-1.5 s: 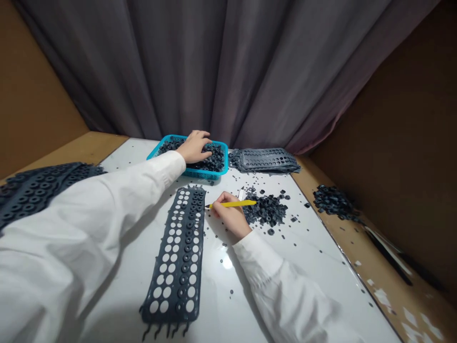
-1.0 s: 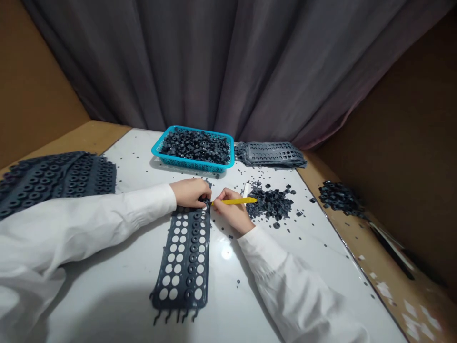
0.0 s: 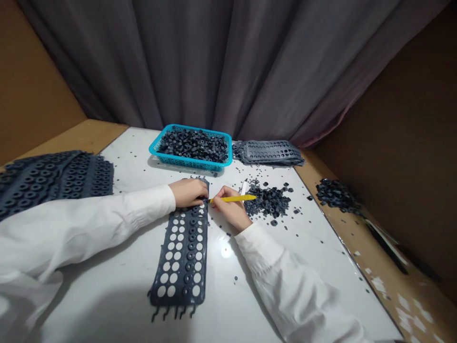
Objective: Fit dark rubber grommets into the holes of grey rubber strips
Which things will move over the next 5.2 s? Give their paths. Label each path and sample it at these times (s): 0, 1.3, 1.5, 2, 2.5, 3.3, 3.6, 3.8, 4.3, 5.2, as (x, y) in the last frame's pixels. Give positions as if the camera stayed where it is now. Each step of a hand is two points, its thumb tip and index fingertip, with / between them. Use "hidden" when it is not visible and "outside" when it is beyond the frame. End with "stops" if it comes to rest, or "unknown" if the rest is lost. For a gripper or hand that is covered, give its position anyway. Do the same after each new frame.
yellow craft knife: (235, 198) (234, 195) (234, 195) (234, 195) (232, 194) (234, 194) (234, 194) (234, 194) (235, 191) (230, 186)
left hand: (203, 203)/(207, 200) (202, 187)/(204, 186) (200, 187)/(204, 184) (201, 183)/(203, 187) (203, 193)/(206, 191) (204, 194)/(206, 196) (202, 196)/(207, 196) (205, 194)/(204, 197) (202, 180)/(201, 179) (208, 188)/(207, 191)
right hand: (215, 200)/(218, 200) (216, 196)/(219, 197) (216, 195)/(218, 196) (215, 196)/(219, 196) (214, 196)/(218, 196) (215, 195)/(219, 195) (216, 195)/(219, 195) (215, 195)/(219, 196) (216, 192)/(220, 193) (214, 188)/(217, 189)

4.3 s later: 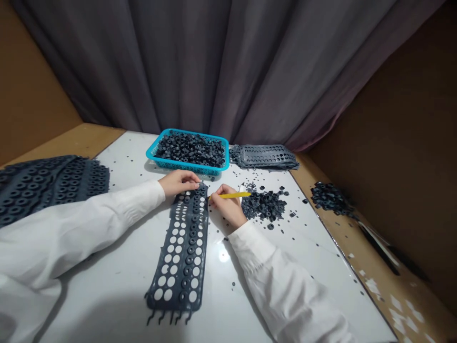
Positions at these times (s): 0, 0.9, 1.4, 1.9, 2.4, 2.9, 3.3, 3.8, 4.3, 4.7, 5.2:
yellow craft knife: (232, 195) (227, 190) (233, 187) (231, 188) (230, 189) (230, 190) (236, 186) (228, 189) stops
left hand: (200, 184)/(198, 184) (205, 192)/(204, 195) (204, 185)/(207, 183) (203, 191)/(206, 190) (205, 175)/(204, 175) (220, 148)/(221, 145) (214, 144)/(216, 141) (200, 185)/(205, 185) (202, 185)/(202, 189) stops
right hand: (214, 196)/(217, 197) (211, 193)/(215, 194) (215, 188)/(219, 188) (214, 190)/(217, 189) (213, 190)/(217, 190) (214, 190)/(217, 190) (218, 185)/(220, 186) (213, 187)/(214, 188) stops

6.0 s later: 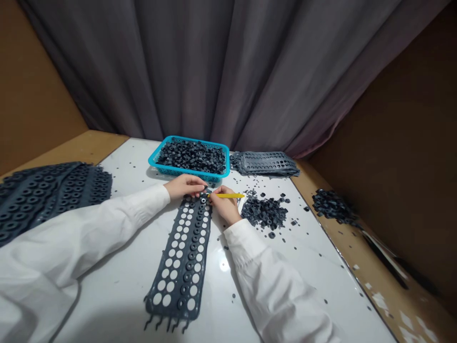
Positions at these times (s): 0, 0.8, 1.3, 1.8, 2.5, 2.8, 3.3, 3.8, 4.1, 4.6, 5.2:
yellow craft knife: (228, 195) (233, 191) (232, 191) (230, 193) (231, 193) (231, 194) (229, 195) (231, 195) (230, 195) (229, 196) (243, 188)
small bunch of dark rubber grommets: hidden (200, 191) (189, 203) (197, 190) hidden hidden hidden hidden hidden hidden (198, 188)
left hand: (207, 189)/(207, 188) (198, 187)/(205, 195) (198, 190)/(205, 196) (201, 197)/(207, 193) (202, 198)/(207, 198) (202, 198)/(205, 199) (205, 195)/(204, 198) (204, 197)/(205, 198) (203, 195)/(203, 199) (204, 180)/(203, 180) (198, 182)/(203, 192)
right hand: (212, 195)/(214, 196) (216, 191)/(219, 193) (216, 192)/(219, 194) (214, 194)/(217, 196) (213, 194)/(217, 196) (212, 195)/(216, 197) (212, 196)/(217, 199) (212, 195)/(216, 198) (212, 197)/(216, 198) (212, 197)/(216, 199) (224, 186)/(227, 189)

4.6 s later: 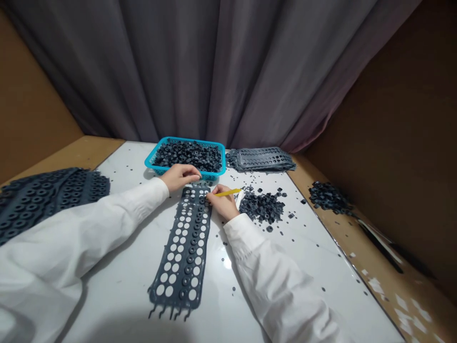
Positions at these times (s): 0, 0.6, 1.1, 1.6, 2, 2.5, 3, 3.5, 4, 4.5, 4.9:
yellow craft knife: (226, 193) (239, 185) (238, 185) (240, 184) (237, 297) (232, 310) (230, 309) (244, 307) (232, 314) (234, 305) (238, 300)
small bunch of dark rubber grommets: hidden (194, 187) (194, 192) (182, 205) (164, 282) (184, 292) (181, 293) (177, 294) (186, 297) (175, 288) (165, 279)
left hand: (201, 179)/(200, 179) (193, 181)/(199, 191) (193, 183)/(196, 194) (187, 193)/(191, 190) (181, 287)/(183, 290) (182, 296)/(187, 293) (183, 286)/(184, 292) (182, 297)/(184, 295) (182, 298)/(187, 296) (178, 263)/(176, 265) (176, 275)/(178, 270)
right hand: (209, 195)/(213, 197) (220, 184)/(223, 186) (219, 186)/(222, 188) (220, 185)/(223, 186) (206, 292)/(212, 296) (201, 301)/(209, 306) (201, 299)/(207, 304) (207, 294)/(215, 300) (200, 302)/(207, 309) (202, 302)/(209, 305) (205, 292)/(212, 295)

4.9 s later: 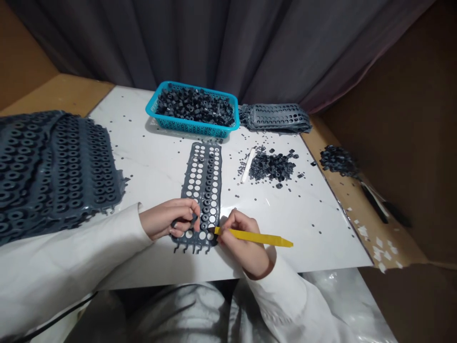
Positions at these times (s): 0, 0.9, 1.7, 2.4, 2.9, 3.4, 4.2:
yellow craft knife: (253, 237) (253, 237) (250, 236) (255, 232) (246, 238) (278, 199) (250, 202)
small bunch of dark rubber grommets: (186, 221) (183, 219) hidden hidden (201, 210) (215, 173) hidden
left hand: (196, 218)/(197, 215) (191, 209)/(192, 211) (203, 227)/(205, 231) (209, 202)/(202, 205) (214, 198)/(208, 209) (226, 158)/(229, 170) (212, 172)/(211, 175)
right hand: (222, 232)/(228, 234) (221, 230)/(228, 232) (221, 230)/(226, 233) (223, 226)/(228, 229) (218, 215)/(232, 219) (260, 176)/(280, 181) (230, 203)/(221, 205)

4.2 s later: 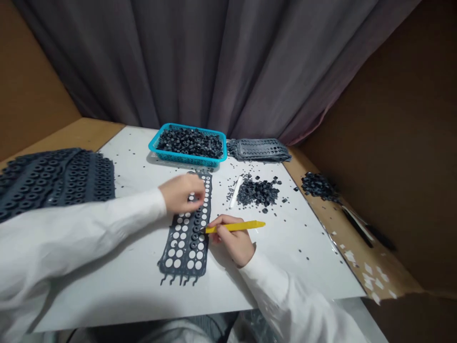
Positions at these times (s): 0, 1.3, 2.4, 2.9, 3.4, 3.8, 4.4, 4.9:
yellow craft knife: (235, 227) (241, 238) (225, 234) (265, 203) (237, 233) (237, 243) (234, 245) (242, 234)
left hand: (202, 199)/(201, 201) (189, 222)/(189, 217) (186, 233)/(199, 215) (192, 242)/(197, 237) (196, 240)/(203, 237) (196, 241)/(201, 239) (193, 225)/(194, 232) (190, 216)/(191, 223)
right hand: (217, 228)/(208, 230) (218, 237)/(212, 243) (204, 227)/(202, 225) (252, 189)/(265, 190) (214, 227)/(214, 239) (208, 235)/(211, 245) (208, 236)/(214, 246) (213, 225)/(215, 235)

